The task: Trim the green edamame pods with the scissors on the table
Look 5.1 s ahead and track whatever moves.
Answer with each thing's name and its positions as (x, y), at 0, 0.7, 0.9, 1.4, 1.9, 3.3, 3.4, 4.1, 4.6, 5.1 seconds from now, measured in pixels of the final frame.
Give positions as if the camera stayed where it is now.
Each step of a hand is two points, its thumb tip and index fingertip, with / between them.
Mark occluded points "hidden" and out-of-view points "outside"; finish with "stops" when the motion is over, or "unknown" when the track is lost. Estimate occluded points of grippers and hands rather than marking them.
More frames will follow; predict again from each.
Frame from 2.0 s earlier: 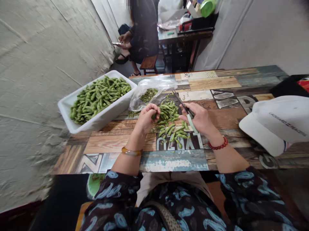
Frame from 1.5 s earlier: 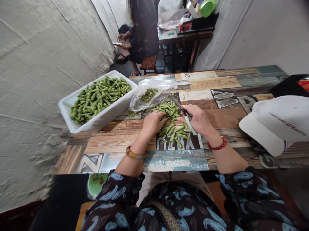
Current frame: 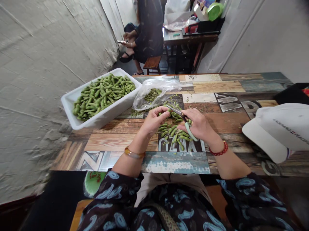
handful of green edamame pods: (162, 114) (164, 115) (164, 116) (164, 114) (165, 109) (160, 114) (155, 113) (162, 116) (167, 114) (163, 114)
left hand: (172, 113)/(170, 113) (175, 115)/(174, 114) (175, 116)/(175, 115) (173, 114)/(170, 114) (168, 110)/(164, 109) (164, 108)/(161, 109) (159, 107)/(156, 106) (161, 119)/(166, 116) (171, 111)/(169, 114) (174, 115)/(171, 115)

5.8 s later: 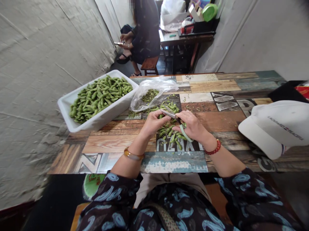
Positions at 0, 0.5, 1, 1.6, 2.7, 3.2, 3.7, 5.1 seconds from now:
handful of green edamame pods: (162, 116) (160, 114) (162, 115) (163, 116) (155, 115) stops
left hand: (173, 117)/(171, 117) (165, 111)/(162, 111) (166, 112)/(163, 113) (168, 113)/(164, 114) (159, 117)/(159, 117) (167, 111)/(162, 114) (169, 114)/(167, 115) (167, 116)/(165, 116)

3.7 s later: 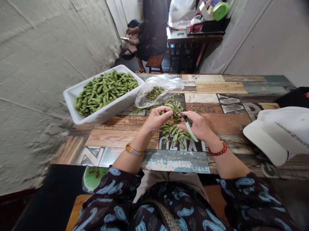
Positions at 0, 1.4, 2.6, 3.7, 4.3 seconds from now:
left hand: (175, 112)/(172, 113) (173, 114)/(171, 114) (176, 114)/(171, 117) (175, 114)/(174, 114) (169, 108)/(169, 107)

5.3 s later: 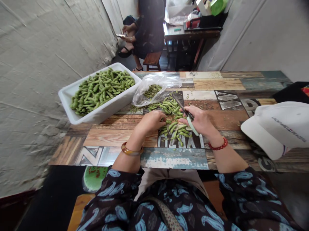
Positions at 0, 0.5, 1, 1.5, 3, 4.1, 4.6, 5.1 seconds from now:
scissors with pale green handles: (185, 114) (184, 114) (179, 115) (182, 114) (184, 113) (182, 115) (188, 112) (191, 113)
handful of green edamame pods: (163, 119) (161, 109) (162, 112) (161, 111) (163, 107) (163, 113) (160, 113) (168, 120)
left hand: (164, 123)/(165, 124) (171, 111)/(168, 110) (173, 113)/(172, 112) (173, 111)/(170, 112) (169, 108)/(166, 108) (174, 111)/(168, 111) (167, 108)/(166, 107) (176, 121)/(175, 123)
right hand: (178, 120)/(181, 112) (176, 124)/(179, 113) (174, 128)/(175, 115) (176, 124)/(177, 113) (176, 121)/(179, 110) (175, 124)/(177, 114) (178, 119)/(181, 110) (181, 115)/(183, 106)

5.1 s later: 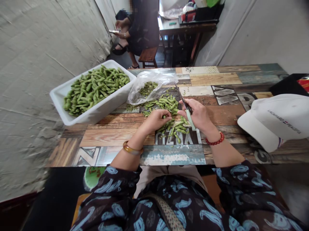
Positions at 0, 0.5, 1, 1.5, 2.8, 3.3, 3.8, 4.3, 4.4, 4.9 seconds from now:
scissors with pale green handles: (187, 109) (185, 109) (183, 109) (177, 110) (179, 112) (177, 111) (177, 112) (177, 113) (177, 113) (185, 109)
handful of green edamame pods: (165, 117) (164, 118) (154, 110) (154, 111) (159, 112) stops
left hand: (172, 119)/(171, 120) (167, 122)/(167, 121) (162, 103)/(160, 103) (162, 104)/(160, 104) (166, 104)/(164, 107) (169, 107)/(171, 112) (171, 110)/(170, 118) (170, 111)/(167, 119) (170, 111)/(167, 119) (170, 114)/(169, 115)
right hand: (177, 112)/(179, 103) (176, 113)/(179, 105) (175, 115)/(177, 106) (170, 124)/(173, 111) (172, 118)/(174, 111) (171, 125)/(173, 112) (171, 126)/(172, 112) (172, 124)/(173, 114) (172, 124)/(173, 114) (176, 114)/(178, 108)

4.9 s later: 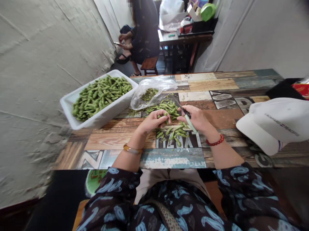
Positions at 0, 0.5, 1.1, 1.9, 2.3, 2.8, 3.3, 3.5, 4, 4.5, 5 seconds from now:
scissors with pale green handles: (185, 114) (186, 113) (195, 105) (196, 106) (194, 107) (195, 104) (199, 102) (200, 102) (193, 105) (190, 107) (187, 108)
handful of green edamame pods: (162, 116) (108, 84) hidden hidden hidden hidden hidden hidden hidden hidden hidden
loose pile of green edamame pods: (170, 121) (170, 121) (174, 122) (174, 115) (173, 119) (176, 118) (183, 120) (171, 119) (170, 119) (173, 123) (173, 123)
left hand: (171, 118)/(170, 120) (118, 84)/(116, 86) (181, 144)/(186, 130) (176, 119)/(177, 109) (157, 122)/(160, 115) (169, 109)/(174, 106) (181, 113)/(186, 111) (194, 120)/(197, 114) (182, 120)/(182, 122) (167, 112)/(169, 113) (174, 118)/(174, 120)
right hand: (176, 118)/(179, 112) (178, 117)/(179, 110) (186, 110)/(187, 103) (187, 109)/(187, 103) (186, 110)/(186, 104) (187, 108)/(187, 103) (190, 105)/(191, 100) (192, 104)/(193, 100) (186, 108)/(186, 104) (183, 112)/(183, 107) (180, 113)/(181, 109)

